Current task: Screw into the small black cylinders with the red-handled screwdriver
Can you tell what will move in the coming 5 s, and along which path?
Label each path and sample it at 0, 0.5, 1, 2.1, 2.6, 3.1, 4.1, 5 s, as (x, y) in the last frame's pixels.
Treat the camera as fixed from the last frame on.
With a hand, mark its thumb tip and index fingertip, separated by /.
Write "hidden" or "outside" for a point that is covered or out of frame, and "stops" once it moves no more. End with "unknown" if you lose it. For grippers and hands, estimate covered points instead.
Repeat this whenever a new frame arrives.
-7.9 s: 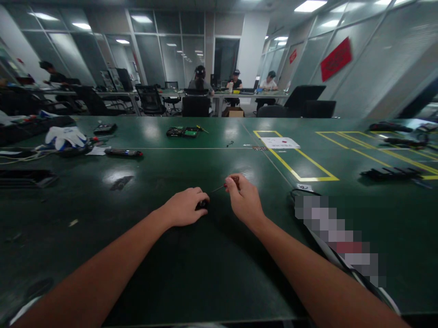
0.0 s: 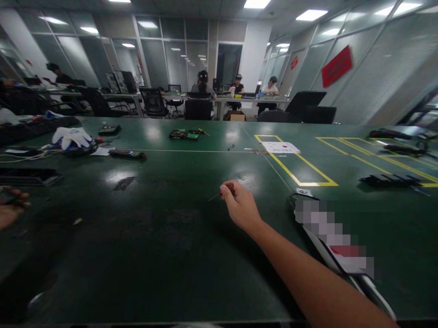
red-handled screwdriver: (221, 193) (221, 194) (222, 190) (235, 185) (225, 190) (222, 195) (220, 190) (222, 187)
right hand: (223, 187)/(221, 191) (223, 186)/(221, 191) (224, 184)/(221, 188) (245, 174)/(239, 180) (231, 184)/(227, 185) (227, 185)/(219, 193) (228, 183)/(223, 185) (231, 179)/(226, 182)

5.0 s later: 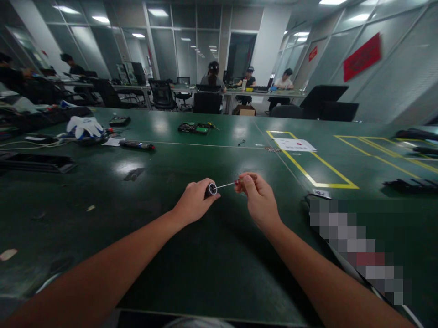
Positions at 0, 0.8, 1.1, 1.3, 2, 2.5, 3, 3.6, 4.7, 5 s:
right hand: (245, 175)/(240, 178) (245, 175)/(237, 180) (253, 170)/(247, 178) (252, 172)/(245, 177) (247, 175)/(240, 178) (242, 178)/(235, 183) (252, 170)/(247, 178) (247, 173)/(240, 178) (251, 170)/(246, 178) (251, 172)/(249, 177)

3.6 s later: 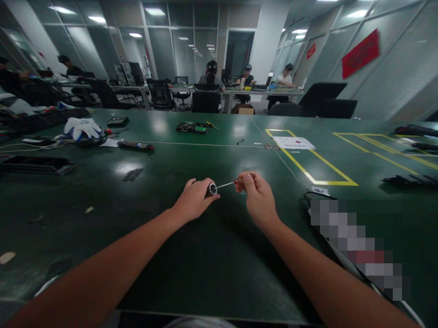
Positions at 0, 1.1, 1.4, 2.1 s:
red-handled screwdriver: (235, 182) (237, 181) (241, 177) (243, 176)
left hand: (218, 196)/(213, 192) (214, 191)/(211, 188) (213, 196)/(215, 192) (235, 210)/(231, 206)
right hand: (245, 172)/(239, 177) (249, 169)/(244, 177) (250, 170)/(248, 175) (250, 171)/(249, 174)

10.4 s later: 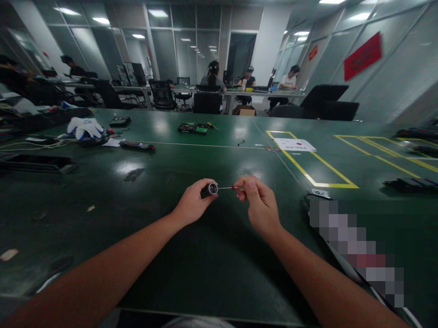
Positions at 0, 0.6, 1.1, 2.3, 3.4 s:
red-handled screwdriver: (234, 188) (241, 181) (239, 181) stops
small black cylinder: (211, 190) (209, 186) (210, 189) (213, 188) (192, 181)
small round metal insert: hidden hidden hidden (219, 194) (200, 182)
left hand: (216, 195)/(217, 186) (215, 192)/(218, 183) (213, 195)/(217, 187) (211, 193)/(219, 182) (203, 185)/(202, 182)
right hand: (246, 180)/(235, 188) (253, 169)/(245, 178) (251, 172)/(244, 176) (248, 174)/(243, 178) (244, 176)/(240, 180)

